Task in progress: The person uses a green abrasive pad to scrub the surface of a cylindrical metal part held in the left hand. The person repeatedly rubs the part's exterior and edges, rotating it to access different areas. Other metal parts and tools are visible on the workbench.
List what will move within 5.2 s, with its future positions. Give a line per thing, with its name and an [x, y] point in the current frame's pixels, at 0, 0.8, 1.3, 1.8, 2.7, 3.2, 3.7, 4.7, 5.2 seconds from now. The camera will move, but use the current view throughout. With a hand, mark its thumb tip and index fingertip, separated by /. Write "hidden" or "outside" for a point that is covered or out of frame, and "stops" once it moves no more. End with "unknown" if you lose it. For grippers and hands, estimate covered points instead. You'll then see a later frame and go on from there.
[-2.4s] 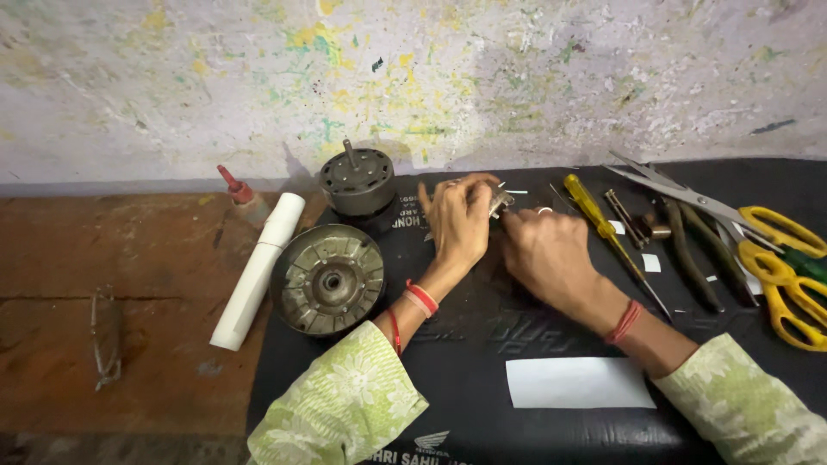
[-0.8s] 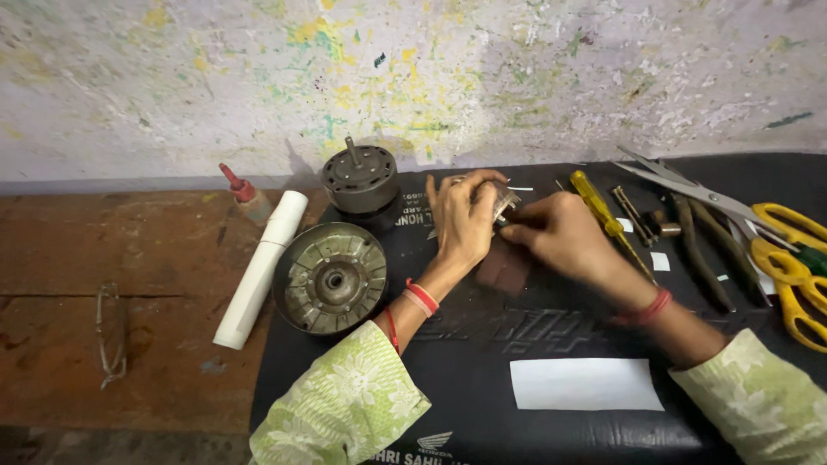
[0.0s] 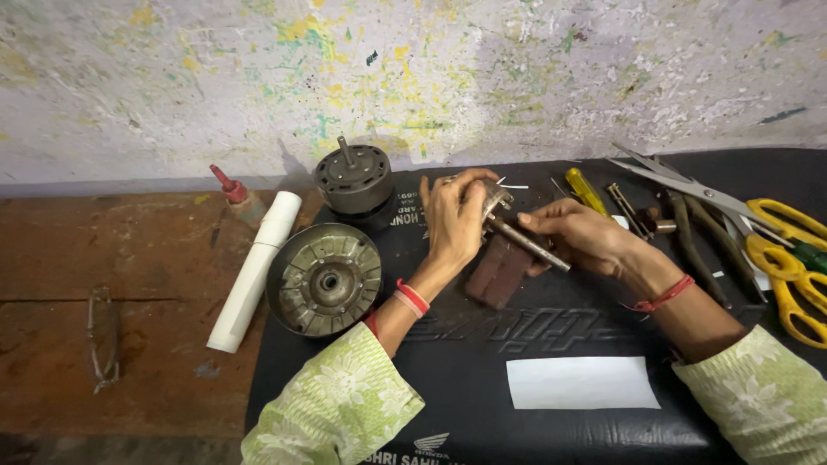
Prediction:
green and maroon abrasive pad: [504, 266] [500, 259] [508, 258] [506, 262] [512, 246] [506, 256] [508, 240] [504, 243] [502, 251]
left hand: [479, 182]/[495, 182] [484, 183]/[496, 181] [494, 184]/[494, 183] [497, 187]/[499, 185] [491, 185]/[495, 183] [501, 190]/[495, 170] [506, 189]/[498, 176] [498, 180]/[499, 174] [495, 183]/[498, 173]
right hand: [526, 215]/[516, 239] [503, 221]/[501, 231] [511, 237]/[518, 246] [503, 230]/[508, 227] [506, 224]/[501, 237] [504, 232]/[512, 218] [503, 232]/[520, 217] [504, 219]/[510, 213] [502, 222]/[506, 208]

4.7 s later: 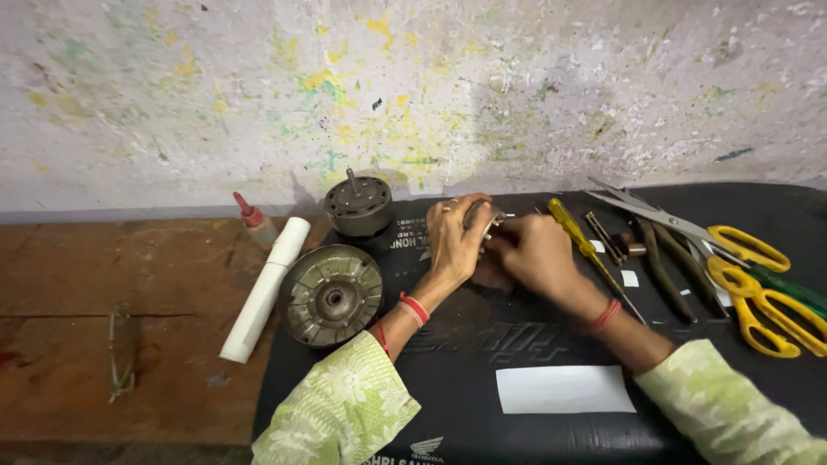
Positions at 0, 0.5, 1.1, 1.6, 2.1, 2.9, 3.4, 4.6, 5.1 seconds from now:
green and maroon abrasive pad: [494, 265] [492, 272] [495, 266] [498, 265] [498, 245] [497, 263] [501, 269] [504, 258] [516, 264]
right hand: [494, 243]/[499, 238] [492, 245]/[495, 233] [494, 248]/[500, 232] [496, 249]/[504, 231] [492, 247]/[503, 225] [493, 243]/[496, 243] [494, 237]/[493, 245] [502, 255]/[511, 242] [517, 246]/[524, 226]

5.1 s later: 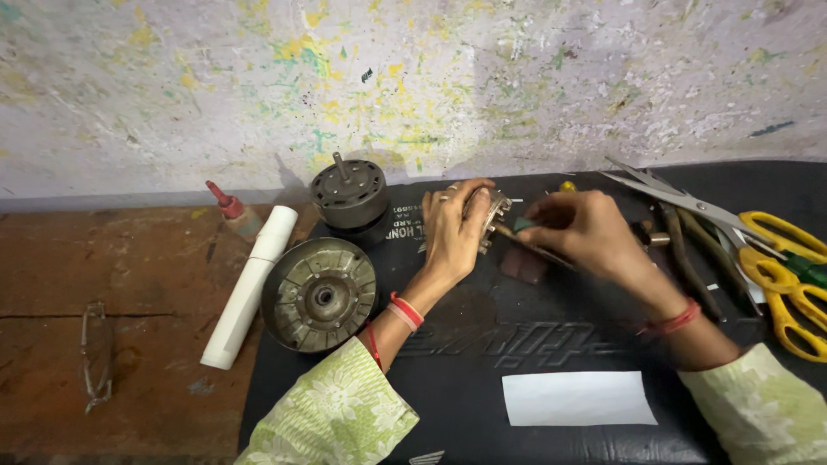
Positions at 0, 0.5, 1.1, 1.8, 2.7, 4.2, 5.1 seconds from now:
green and maroon abrasive pad: [525, 256] [516, 237] [496, 241] [508, 261] [499, 249] [528, 260] [523, 248]
right hand: [526, 236]/[533, 214] [504, 240]/[515, 217] [505, 234]/[514, 234] [499, 226]/[504, 224] [511, 239]/[514, 232] [544, 211]/[536, 229] [537, 214]/[525, 228]

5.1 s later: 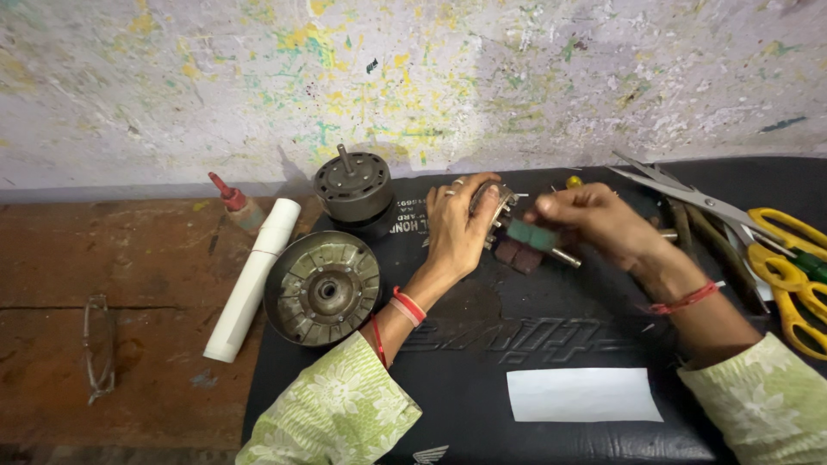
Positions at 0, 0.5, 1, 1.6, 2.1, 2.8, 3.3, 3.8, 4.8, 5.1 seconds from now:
green and maroon abrasive pad: [527, 243] [515, 246] [511, 244] [515, 228] [517, 230] [518, 234] [506, 251] [512, 232] [504, 244] [500, 248]
right hand: [542, 208]/[530, 222] [513, 233]/[528, 234] [509, 237]/[518, 213] [503, 242]/[516, 209] [504, 236]/[523, 224] [503, 255]/[522, 216] [508, 239]/[531, 238] [505, 242]/[519, 210] [504, 241]/[521, 226] [514, 233]/[519, 228]

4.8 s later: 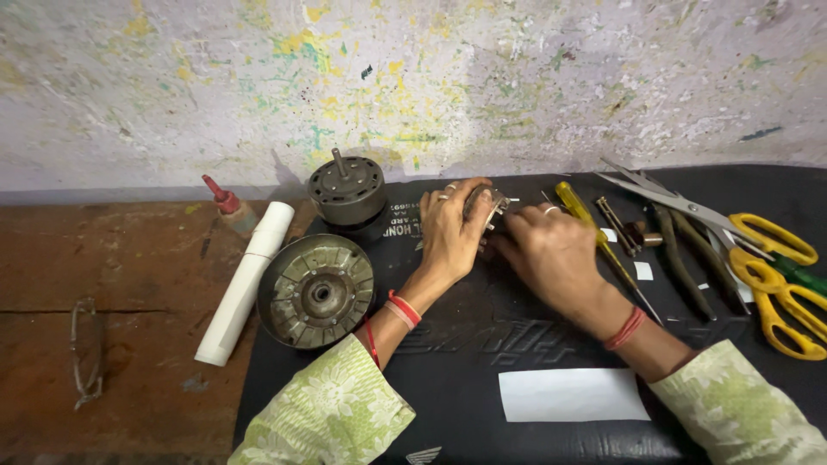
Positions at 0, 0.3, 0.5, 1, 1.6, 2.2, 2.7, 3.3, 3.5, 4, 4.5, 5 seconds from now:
green and maroon abrasive pad: [496, 248] [492, 252] [497, 260] [486, 251] [493, 256] [495, 262] [504, 256] [506, 251] [493, 254] [515, 250] [493, 264] [488, 256]
right hand: [496, 245]/[512, 230] [506, 237]/[510, 232] [497, 232]/[502, 226] [485, 247]/[506, 235] [494, 247]/[508, 237] [496, 238]/[503, 236] [491, 229]/[492, 231] [495, 226]/[494, 243] [493, 241]/[506, 236] [495, 227]/[504, 250] [495, 233]/[502, 231] [490, 245]/[509, 238]

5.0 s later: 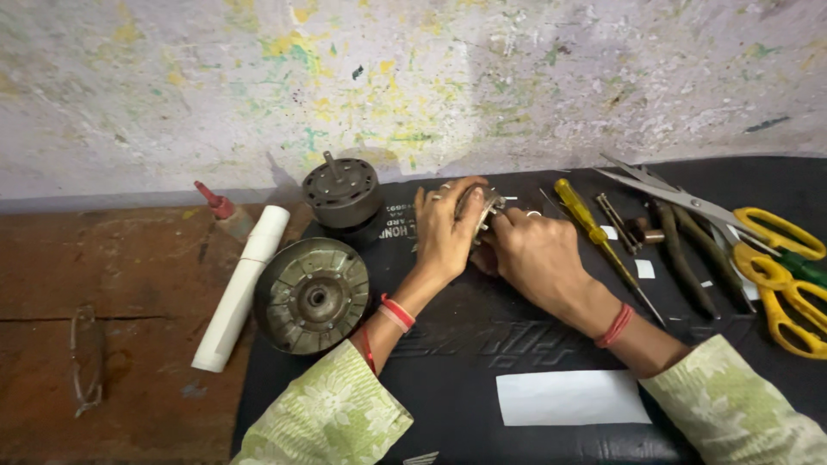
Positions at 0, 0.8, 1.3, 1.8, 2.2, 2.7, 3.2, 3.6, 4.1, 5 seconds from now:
green and maroon abrasive pad: [486, 256] [487, 257] [541, 270] [560, 188] [562, 184] [543, 208] [515, 253] [504, 260] [491, 266] [491, 254]
left hand: [479, 193]/[484, 185] [479, 194]/[480, 180] [481, 194]/[484, 183] [494, 204]/[483, 184] [499, 208]/[484, 186] [499, 208]/[485, 186] [496, 207]/[483, 186] stops
right hand: [487, 245]/[506, 238] [490, 242]/[507, 239] [530, 238]/[534, 230] [591, 160]/[578, 166] [600, 150]/[577, 163] [563, 184]/[554, 189] [516, 232]/[511, 222] [506, 243]/[507, 212] [498, 244]/[505, 222] [507, 240]/[508, 232]

